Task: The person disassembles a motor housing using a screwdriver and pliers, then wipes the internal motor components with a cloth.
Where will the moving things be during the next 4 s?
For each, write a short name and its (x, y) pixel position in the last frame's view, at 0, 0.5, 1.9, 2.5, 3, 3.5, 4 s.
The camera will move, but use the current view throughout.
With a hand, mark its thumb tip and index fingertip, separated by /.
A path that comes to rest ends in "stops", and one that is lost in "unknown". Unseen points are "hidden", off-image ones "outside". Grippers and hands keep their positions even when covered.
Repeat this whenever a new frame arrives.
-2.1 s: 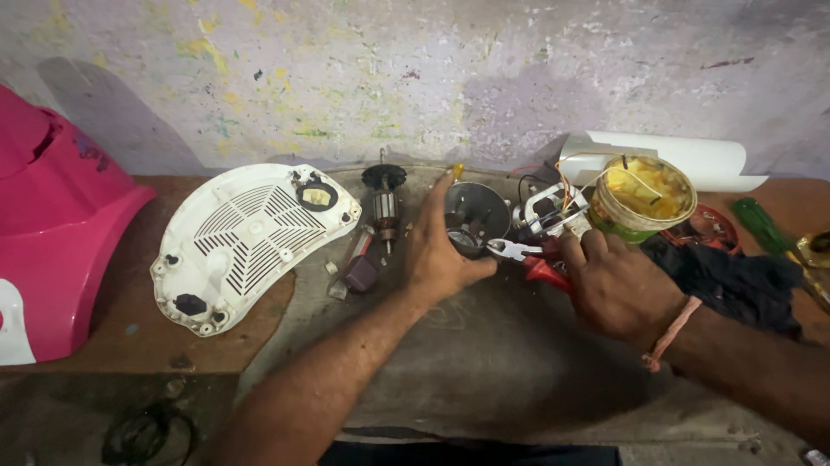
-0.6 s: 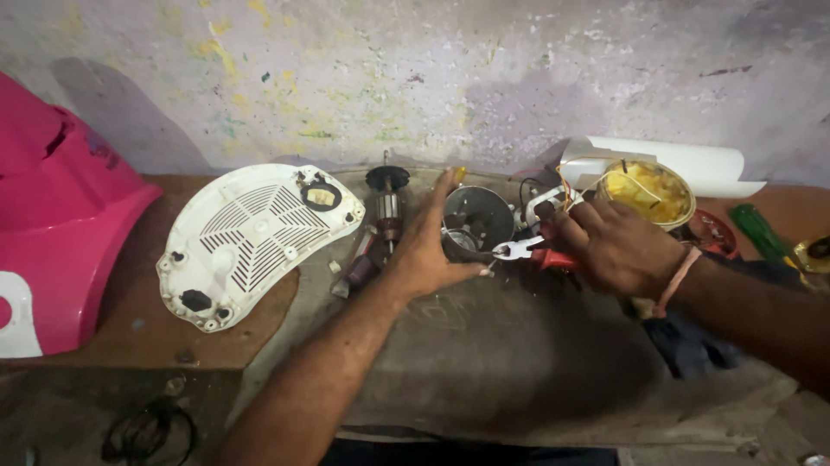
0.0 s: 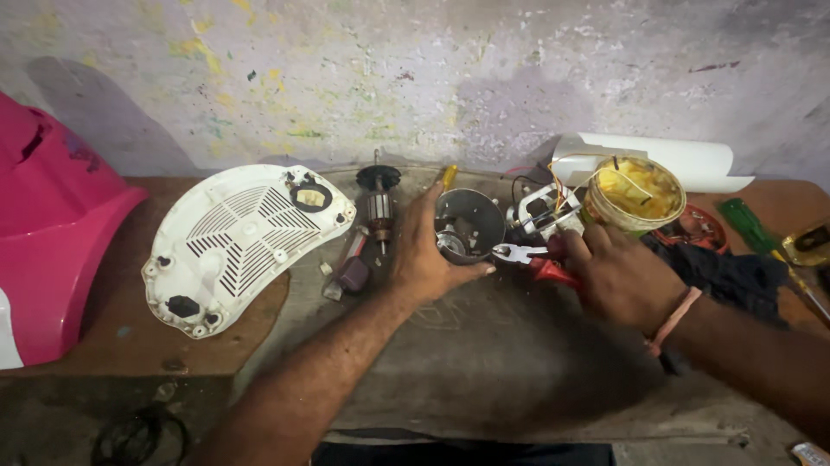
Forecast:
red-handled cutting pliers: (545, 261) (542, 257) (540, 261) (540, 252) (572, 270) (546, 276) (537, 274)
left hand: (486, 268)/(441, 177) (480, 271)/(447, 176) (476, 274)/(442, 184) (476, 270)/(432, 181) (476, 267)/(428, 182) (482, 270)/(432, 187) (487, 274)/(431, 195)
right hand: (572, 280)/(555, 240) (563, 270)/(551, 225) (565, 272)/(549, 228) (559, 274)/(556, 238) (581, 311)/(575, 266) (566, 318)/(562, 278) (553, 317)/(557, 280)

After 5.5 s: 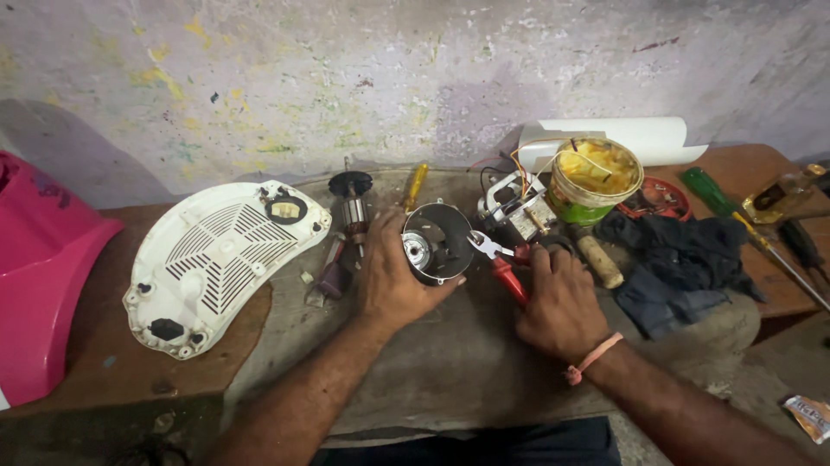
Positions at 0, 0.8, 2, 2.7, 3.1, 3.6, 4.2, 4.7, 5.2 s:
cylindrical metal motor housing: (437, 242) (432, 231) (430, 211) (445, 232) (454, 256) (459, 240) (441, 210) (430, 204) (431, 202)
red-handled cutting pliers: (508, 263) (509, 252) (481, 239) (492, 260) (494, 264) (581, 168) (678, 240) (702, 230) (720, 258)
left hand: (462, 277)/(405, 212) (443, 276)/(408, 201) (452, 257)/(383, 177) (444, 281)/(421, 189) (438, 304)/(456, 213) (443, 288)/(451, 191) (450, 259)/(415, 168) (444, 248)/(398, 169) (448, 245)/(399, 169)
right hand: (528, 301)/(524, 252) (536, 298)/(522, 244) (525, 280)/(500, 233) (529, 298)/(502, 247) (533, 289)/(504, 246) (562, 217)/(584, 170) (671, 278)/(697, 240) (693, 271)/(738, 237) (719, 253)/(748, 233)

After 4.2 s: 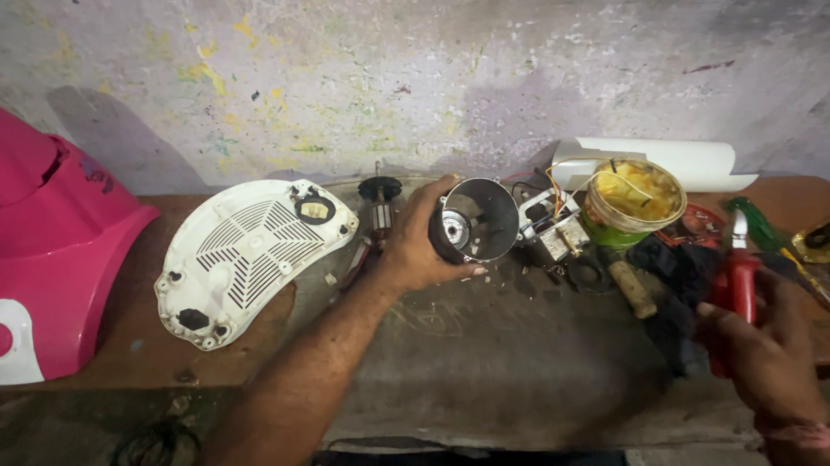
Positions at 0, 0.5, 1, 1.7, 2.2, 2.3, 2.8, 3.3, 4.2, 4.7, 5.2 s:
cylindrical metal motor housing: (475, 221) (464, 214) (465, 213) (472, 224) (469, 222) (468, 226) (470, 224) (470, 225) (478, 244) (470, 240) (470, 240)
red-handled cutting pliers: (739, 274) (770, 263) (785, 295) (807, 342) stops
dark blue cloth: (681, 295) (681, 295) (681, 295) (705, 291) (718, 306) (731, 303) (809, 246) (827, 247) hidden (546, 400) (554, 378)
left hand: (480, 271)/(452, 178) (474, 260)/(435, 178) (478, 257)/(435, 178) (479, 271)/(458, 190) (469, 272)/(455, 189) (469, 273)/(455, 191) (468, 267)/(454, 188) (453, 257)/(455, 191) (473, 277)/(486, 208) (533, 304)/(520, 314) (500, 276)/(484, 293)
right hand: (710, 309)/(740, 271) (735, 303)/(786, 272) (762, 287)/(796, 267) (726, 281)/(765, 273) (781, 270)/(784, 261) (799, 263)/(802, 255) (793, 260)/(790, 254) (789, 248)/(784, 245) (817, 304)/(787, 299) (635, 314)/(601, 323) (661, 327)/(639, 325)

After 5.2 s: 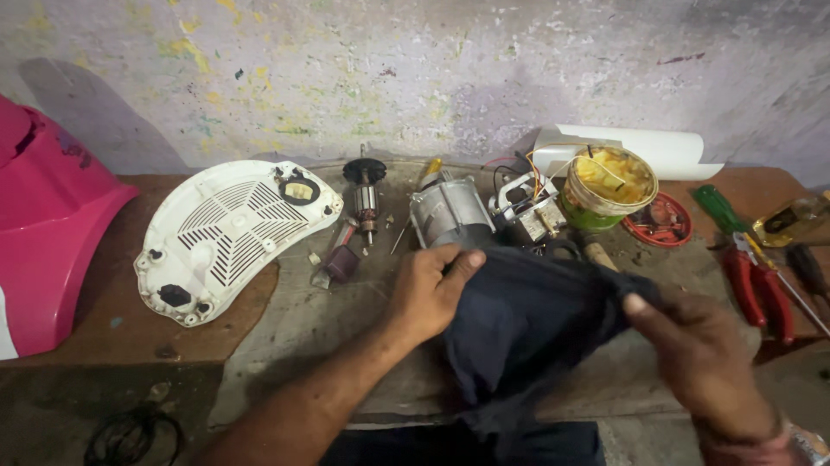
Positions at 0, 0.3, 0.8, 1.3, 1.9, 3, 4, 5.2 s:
dark blue cloth: (532, 324) (550, 324) (474, 319) (479, 320) (474, 323) (477, 329) stops
left hand: (480, 255)/(464, 273) (507, 274)/(503, 257) (447, 228)/(440, 165) (441, 227)/(439, 170) (442, 230)/(440, 172) (438, 231)/(439, 172) (438, 223)/(437, 170) (439, 224)/(437, 169)
right hand: (628, 301)/(607, 301) (651, 239)/(609, 227) (448, 226)/(462, 197) (427, 224)/(474, 205) (442, 236)/(439, 213) (442, 235)/(436, 217) (438, 230)/(438, 210) (442, 235)/(434, 212)

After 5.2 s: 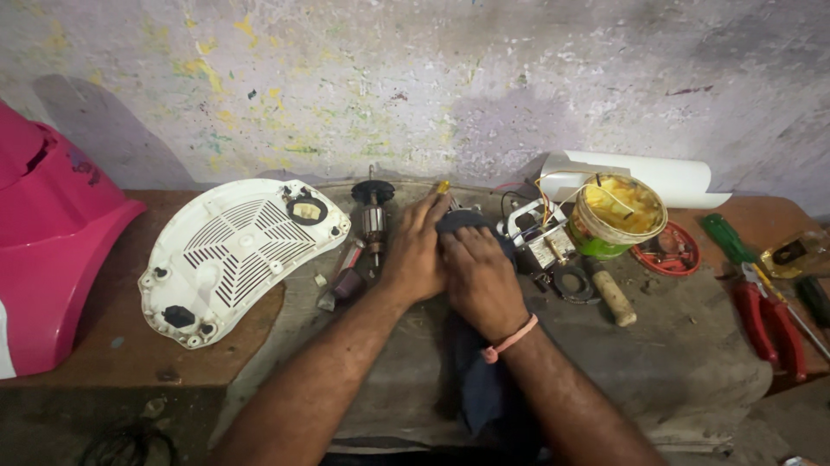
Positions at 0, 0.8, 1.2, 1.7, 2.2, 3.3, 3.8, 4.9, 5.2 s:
cylindrical metal motor housing: (459, 230) (457, 230) (459, 233) (465, 233) (461, 252) (448, 233) (443, 239) stops
dark blue cloth: (481, 362) (481, 357) (481, 360) (498, 346) (503, 347) (490, 374) (482, 370) stops
left hand: (446, 247)/(445, 193) (440, 243)/(441, 191) (453, 253)/(442, 191) (473, 266)/(445, 185) (488, 269)/(468, 215) (453, 282)/(425, 186) (447, 283)/(422, 196) stops
right hand: (450, 259)/(443, 236) (443, 244)/(476, 237) (455, 258)/(458, 235) (535, 264)/(541, 255) (564, 261)/(571, 252) (456, 279)/(462, 248) (456, 254)/(475, 227) (454, 262)/(475, 233) (454, 264)/(474, 231)

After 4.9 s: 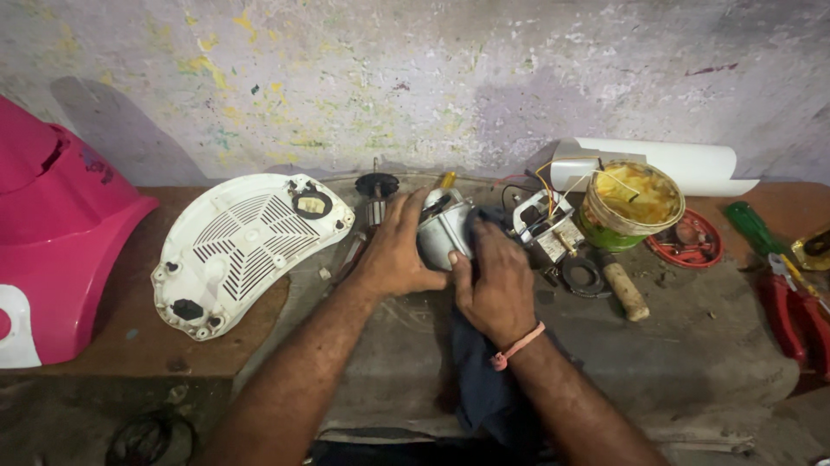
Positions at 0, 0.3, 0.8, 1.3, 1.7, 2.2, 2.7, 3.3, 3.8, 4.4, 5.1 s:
cylindrical metal motor housing: (446, 230) (446, 231) (446, 232) (448, 231) (446, 231) (448, 231) (448, 231) (457, 233) (470, 231) (451, 226) (452, 228)
dark blue cloth: (486, 365) (485, 366) (487, 368) (488, 369) (488, 368) (492, 372) (493, 365) (493, 365) (495, 346) (495, 366) (489, 370)
left hand: (447, 277)/(423, 189) (446, 277)/(424, 188) (448, 275)/(427, 187) (444, 276)/(427, 187) (447, 275)/(430, 186) (446, 275)/(428, 185) (445, 278)/(429, 186) (447, 286)/(445, 176) (474, 265)/(469, 175) (457, 278)/(443, 181) (467, 276)/(438, 173)
right hand: (457, 256)/(479, 225) (457, 258)/(477, 223) (456, 262)/(454, 238) (455, 255)/(476, 219) (456, 263)/(452, 240) (455, 259)/(483, 220) (454, 267)/(456, 242) (459, 267)/(487, 229) (516, 245)/(522, 231) (476, 260)/(481, 235) (444, 271)/(470, 226)

